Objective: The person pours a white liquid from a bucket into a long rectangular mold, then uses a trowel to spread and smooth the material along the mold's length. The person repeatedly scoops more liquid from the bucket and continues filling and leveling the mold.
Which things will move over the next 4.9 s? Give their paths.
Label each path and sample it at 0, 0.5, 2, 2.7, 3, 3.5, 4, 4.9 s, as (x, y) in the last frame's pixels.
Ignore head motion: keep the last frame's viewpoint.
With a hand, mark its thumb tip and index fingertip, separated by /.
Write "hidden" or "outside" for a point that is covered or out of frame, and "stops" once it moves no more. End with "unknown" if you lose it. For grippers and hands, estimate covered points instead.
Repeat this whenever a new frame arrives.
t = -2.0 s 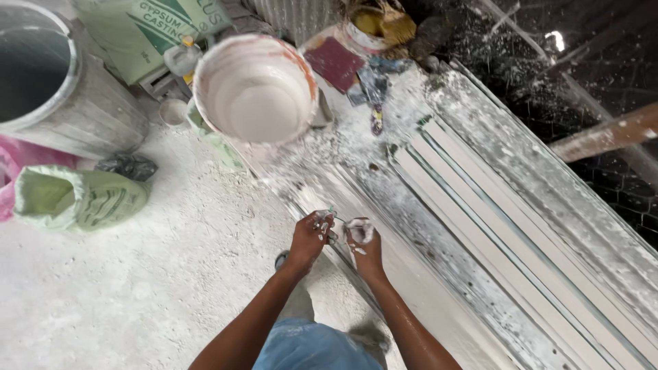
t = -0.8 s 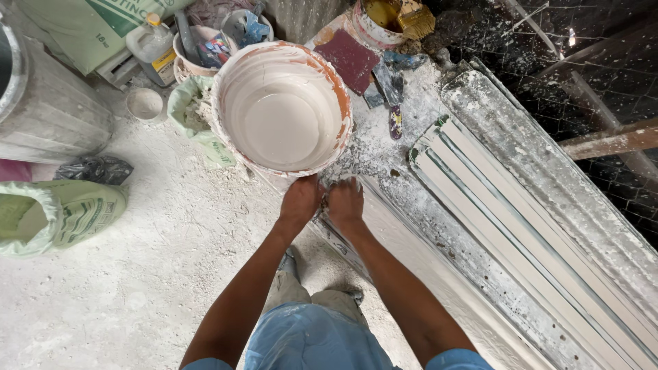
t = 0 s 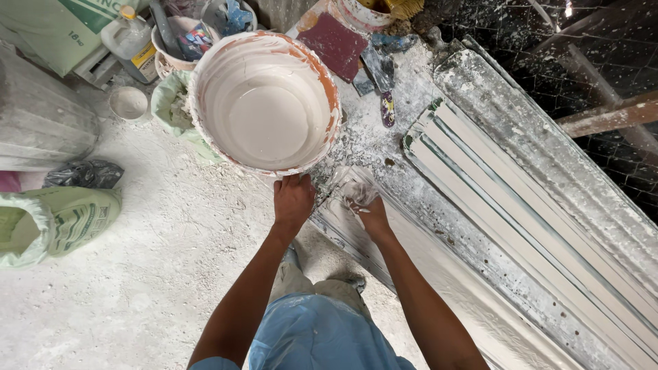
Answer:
short piece of green twine: (323, 194) (321, 194) (328, 177) stops
left hand: (312, 189)/(307, 184) (319, 217)/(323, 208) (350, 222)/(344, 205) (343, 213)/(340, 196) (347, 209)/(345, 188) (343, 205)/(342, 189) (353, 219)/(349, 205) (342, 216)/(339, 203)
right hand: (353, 207)/(354, 193) (349, 205)/(347, 196) (419, 277)/(427, 253) (357, 187)/(364, 174) (354, 178)/(362, 174) (356, 210)/(360, 184) (365, 239)/(367, 213) (357, 215)/(358, 187)

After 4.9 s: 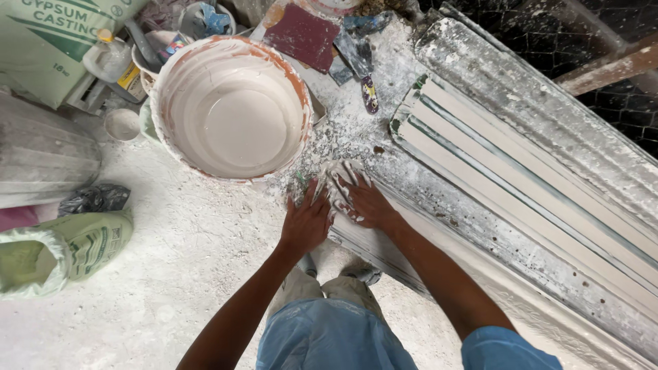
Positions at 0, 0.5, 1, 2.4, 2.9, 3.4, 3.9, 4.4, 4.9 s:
orange plaster-coated bucket: (231, 108) (231, 108) (231, 108) (231, 108) (231, 108) (241, 113) (241, 122) stops
left hand: (329, 217)/(325, 203) (312, 219)/(310, 200) (307, 225)/(305, 209) (341, 224)/(335, 209) (191, 157)/(161, 142) (168, 118)/(147, 108) (166, 115)/(148, 106) (161, 110)/(147, 107) (159, 113)/(147, 108)
right hand: (348, 212)/(345, 183) (375, 243)/(379, 214) (332, 221)/(332, 193) (401, 268)/(420, 250) (323, 161)/(319, 131) (233, 150)/(232, 128) (257, 138)/(262, 134) (273, 128)/(276, 128) (269, 157)/(271, 154)

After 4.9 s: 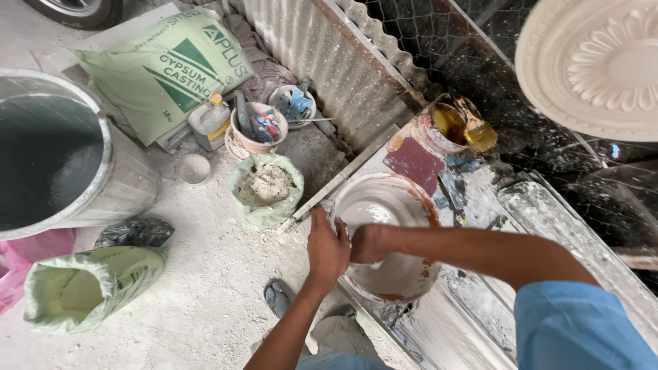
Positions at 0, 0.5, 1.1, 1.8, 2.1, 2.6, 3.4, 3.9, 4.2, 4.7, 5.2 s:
right hand: (365, 251)/(366, 248) (400, 234)/(401, 233) (355, 238)/(357, 240) (367, 255)/(369, 257) (353, 235)/(354, 237) (359, 230)/(362, 231) (368, 255)/(369, 255) (366, 260)/(368, 261) (357, 235)/(360, 237) (375, 226)/(380, 228) (387, 201)/(388, 203)

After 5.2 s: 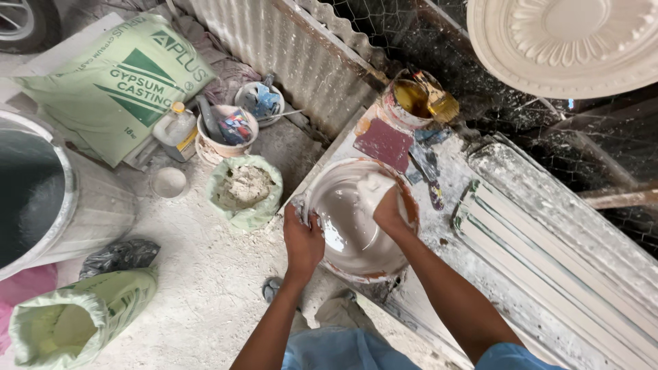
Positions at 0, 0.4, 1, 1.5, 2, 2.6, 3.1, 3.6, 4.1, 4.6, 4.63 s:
orange plaster-coated bucket: (361, 220) (357, 210) (364, 217) (353, 212) (353, 212) (354, 215) (374, 229) (387, 240) (392, 252) (395, 257) (395, 258)
left hand: (310, 209)/(302, 202) (311, 207)/(301, 194) (314, 220)/(295, 208) (412, 317)/(408, 311) (372, 248)/(367, 231) (302, 214)/(280, 201) (321, 214)/(312, 211) (336, 231)/(322, 227) (346, 253)/(336, 256) (358, 263)/(348, 261) (360, 264)/(349, 262)
right hand: (360, 185)/(362, 187) (354, 196)/(355, 194) (423, 236)/(417, 229) outside outside (464, 283)/(454, 284) (417, 228)/(420, 231) (416, 230)/(416, 233) (409, 238)/(409, 242) stops

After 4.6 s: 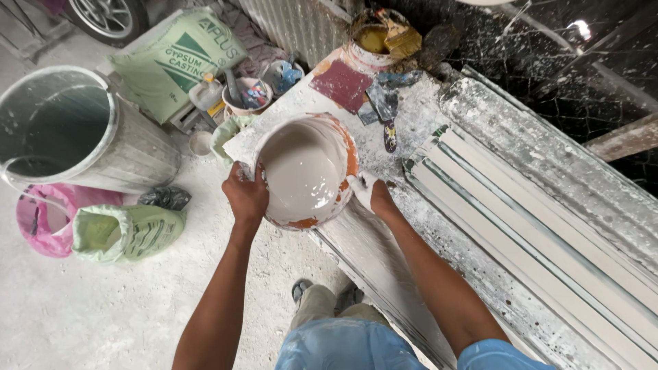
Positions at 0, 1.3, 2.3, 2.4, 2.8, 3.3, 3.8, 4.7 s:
orange plaster-coated bucket: (303, 171) (315, 164) (309, 172) (309, 173) (308, 173) (314, 174) (327, 186) (434, 280)
left hand: (260, 163)/(254, 163) (271, 161)/(265, 160) (267, 164)/(261, 174) (268, 166)/(263, 174) (268, 167)/(263, 176) (276, 173)/(271, 179) (290, 186)/(286, 195) (401, 290)/(393, 295)
right hand: (349, 178)/(356, 181) (356, 170)/(365, 174) (354, 181)/(357, 185) (353, 181)/(357, 186) (353, 180)/(357, 187) (359, 181)/(364, 185) (371, 191)/(373, 194) (460, 266)/(456, 268)

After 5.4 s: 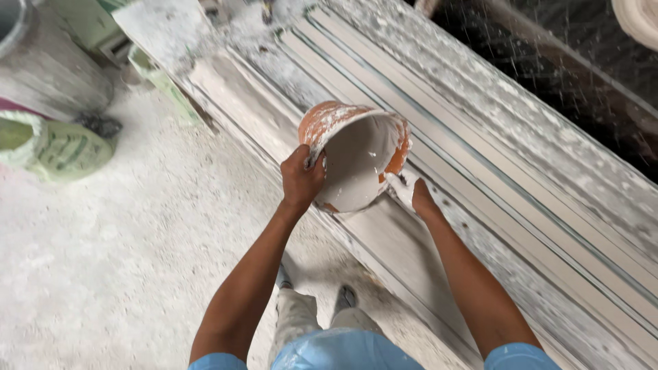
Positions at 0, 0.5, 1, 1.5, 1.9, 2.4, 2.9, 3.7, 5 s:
orange plaster-coated bucket: (356, 155) (460, 253) (541, 343) outside outside outside outside outside outside
left hand: (322, 152)/(312, 159) (440, 266)/(427, 274) outside outside outside outside outside outside outside
right hand: (387, 176)/(386, 181) (482, 264)/(477, 265) (556, 347)/(547, 344) outside outside outside outside outside outside

